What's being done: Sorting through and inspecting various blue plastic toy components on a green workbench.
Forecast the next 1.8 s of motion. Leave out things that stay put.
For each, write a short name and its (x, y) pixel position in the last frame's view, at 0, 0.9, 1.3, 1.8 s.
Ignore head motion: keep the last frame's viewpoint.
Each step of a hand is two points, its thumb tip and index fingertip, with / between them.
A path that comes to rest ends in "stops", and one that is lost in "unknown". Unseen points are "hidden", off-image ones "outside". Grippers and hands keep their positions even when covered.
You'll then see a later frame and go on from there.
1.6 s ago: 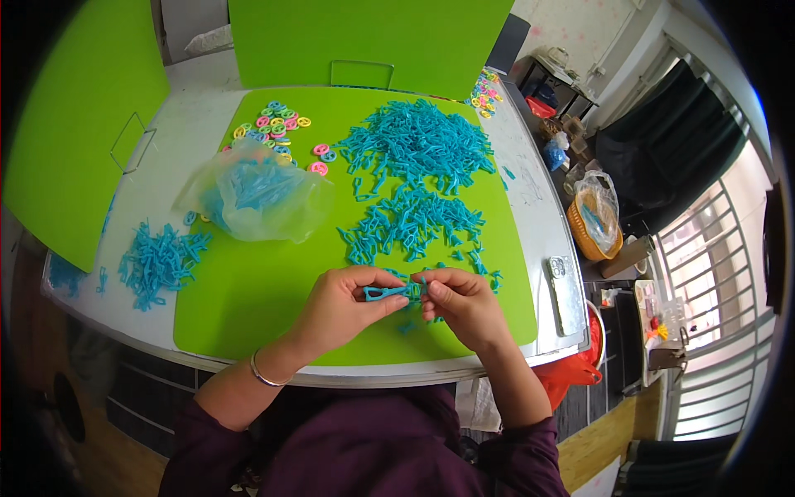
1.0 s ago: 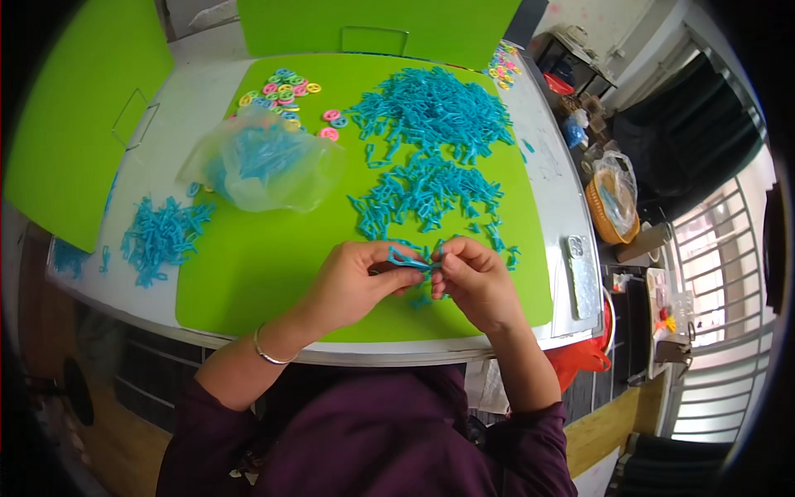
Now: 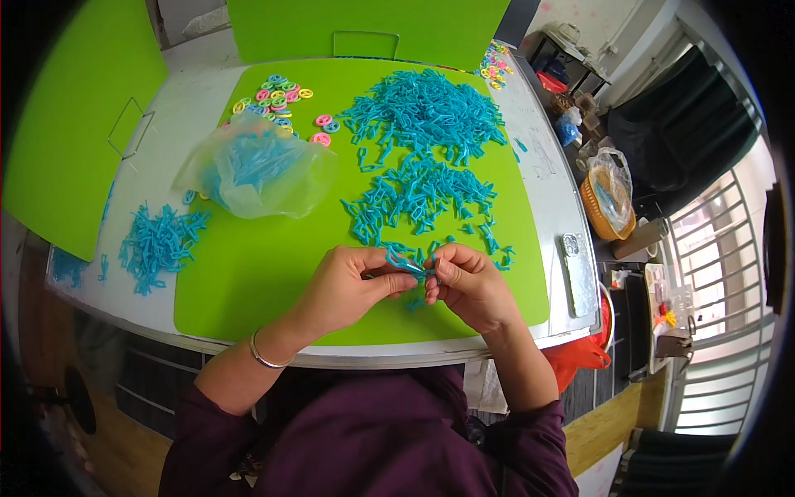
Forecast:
blue plastic toy assembly: (407, 263) (411, 288) (702, 360) hidden
left hand: (408, 283)/(417, 272) (404, 283)/(413, 252) unknown
right hand: (443, 263)/(433, 262) (433, 262)/(428, 266) (675, 325)/(693, 304) unknown

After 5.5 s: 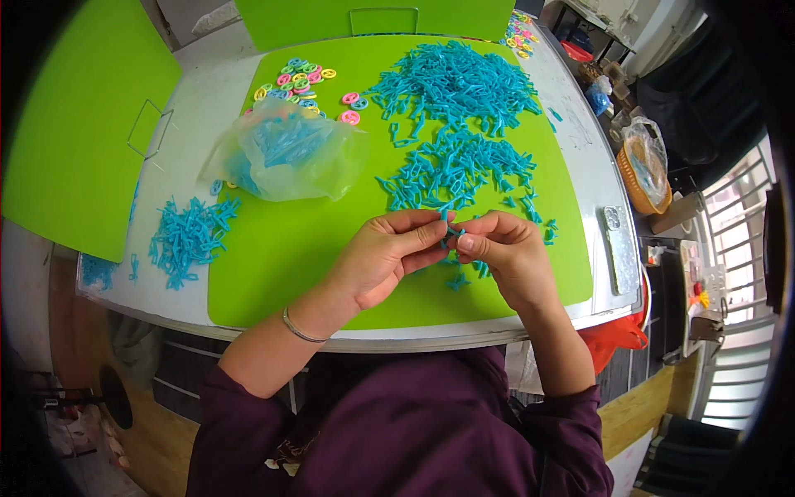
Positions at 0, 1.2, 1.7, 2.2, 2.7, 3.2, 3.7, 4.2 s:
blue plastic toy assembly: (445, 230) (264, 183) hidden hidden hidden hidden hidden hidden
blue plastic toy assembly: hidden hidden hidden hidden (419, 197) (445, 232) stops
blue plastic stem piece: hidden hidden hidden hidden hidden (468, 208) (506, 203) (469, 210)
left hand: (431, 225)/(444, 217) (281, 195)/(276, 174) (190, 208)/(173, 162) (457, 226)/(467, 190) (416, 191)/(423, 189) (442, 220)/(447, 215) (445, 225)/(456, 218) (440, 220)/(453, 215)
right hand: (465, 240)/(462, 233) (518, 188)/(514, 181) (507, 179)/(510, 175) (492, 202)/(487, 191) (460, 229)/(457, 215) (487, 214)/(473, 206) (508, 195)/(503, 197) (482, 224)/(476, 205)

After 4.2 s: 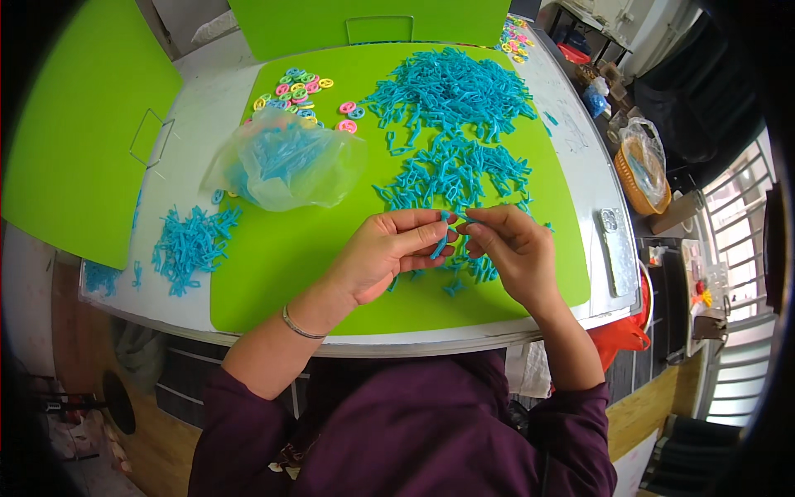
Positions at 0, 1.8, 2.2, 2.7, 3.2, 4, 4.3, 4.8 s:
blue plastic toy assembly: (441, 239) (419, 202) (437, 223) (442, 233) (447, 231) (452, 224) stops
left hand: (435, 226)/(448, 221) (430, 224)/(437, 214) (446, 242)/(448, 240) (434, 240)/(436, 231) (439, 254)/(433, 249) (446, 239)/(444, 237) (450, 232)/(442, 249) (444, 238)/(434, 249)
right hand: (476, 230)/(471, 212) (467, 219)/(464, 208) (474, 224)/(466, 221) (462, 243)/(462, 233) (463, 247)/(466, 243) (479, 227)/(472, 222) (479, 227)/(473, 224) (468, 235)/(466, 237)

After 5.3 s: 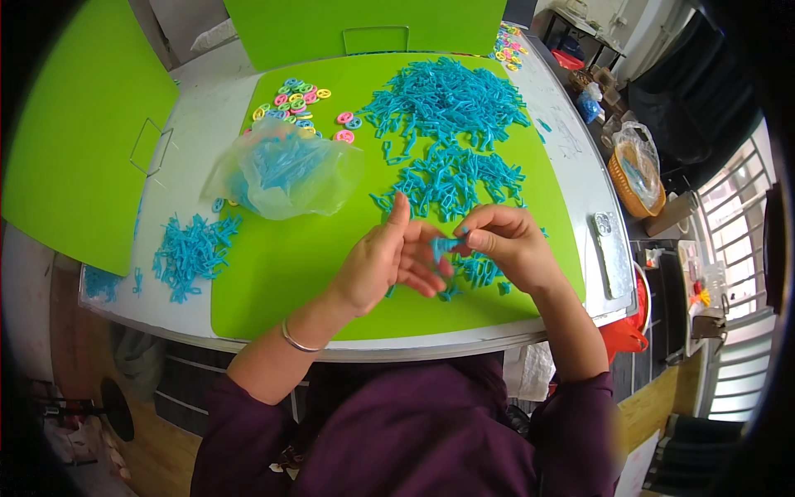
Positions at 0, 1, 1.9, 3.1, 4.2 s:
blue plastic toy assembly: (443, 246) (433, 237) (438, 231) (446, 226) (267, 172)
left hand: (427, 218)/(445, 246) (426, 221)/(435, 223) (424, 219)/(434, 218) (433, 230)/(438, 223) (275, 184)/(275, 167)
right hand: (471, 236)/(465, 233) (531, 194)/(524, 183) (468, 226)/(457, 220) (457, 235)/(456, 235) (528, 216)/(530, 206)

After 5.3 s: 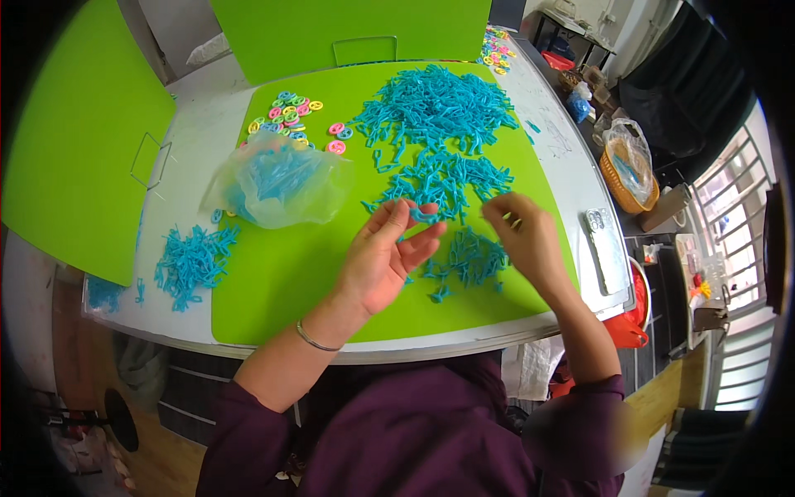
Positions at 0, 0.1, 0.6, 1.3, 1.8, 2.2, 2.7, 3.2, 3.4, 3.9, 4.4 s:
blue plastic toy assembly: (421, 215) (422, 219) (440, 232) (445, 235) (452, 237) (429, 235) (443, 248) (453, 257) (454, 258) (465, 263) (448, 249)
blue plastic stem piece: hidden hidden hidden hidden hidden hidden (484, 185) (475, 241) (470, 242) hidden hidden
left hand: (403, 206)/(418, 207) (403, 205)/(419, 204) (431, 227)/(447, 222) (437, 239)/(448, 228) (453, 249)/(454, 228) (444, 248)/(448, 237) (444, 245)/(458, 235) (450, 251)/(470, 242) (452, 250)/(472, 240) (464, 269)/(472, 248) (444, 238)/(451, 238)
right hand: (486, 219)/(489, 215) (498, 217)/(503, 214) (461, 242)/(464, 237) (455, 251)/(461, 250) (455, 257)/(454, 235) (508, 194)/(511, 190) (495, 201)/(492, 190) (485, 250)/(487, 238) (486, 251)/(487, 239) (477, 270)/(471, 271) (494, 208)/(484, 199)

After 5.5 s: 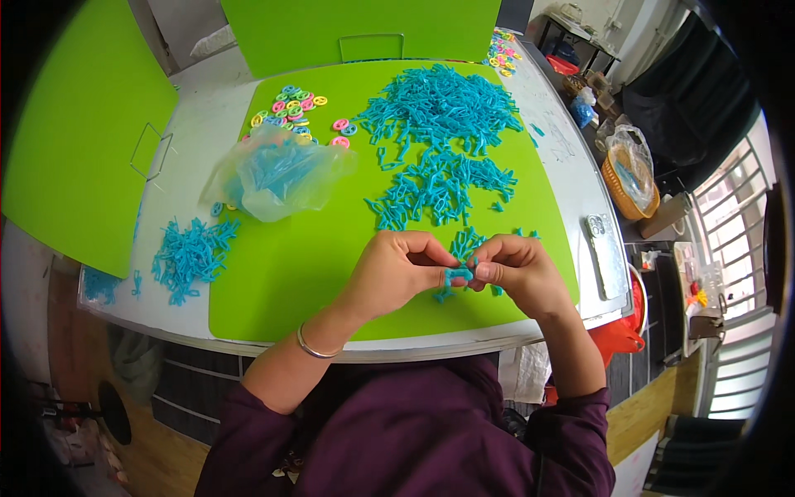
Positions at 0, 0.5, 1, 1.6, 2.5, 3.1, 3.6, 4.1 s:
blue plastic toy assembly: (457, 276) (474, 270) (479, 291) (467, 300) hidden hidden hidden hidden
blue plastic loop piece: hidden hidden hidden hidden hidden hidden (447, 237) (416, 218)
small blue plastic peg: hidden hidden hidden hidden hidden hidden (508, 232) (448, 217)
left hand: (455, 275)/(449, 266) (460, 274)/(465, 264) (463, 279)/(461, 277) (460, 280)/(455, 284) (239, 219)/(229, 204) (488, 272)/(481, 257) (447, 228)/(447, 211) (416, 222)/(415, 206)
right hand: (477, 270)/(472, 268) (490, 267)/(484, 263) (492, 269)/(487, 264) (480, 274)/(480, 274) (486, 255)/(485, 245) (513, 221)/(517, 222) (512, 223)/(505, 228) (470, 215)/(460, 220)

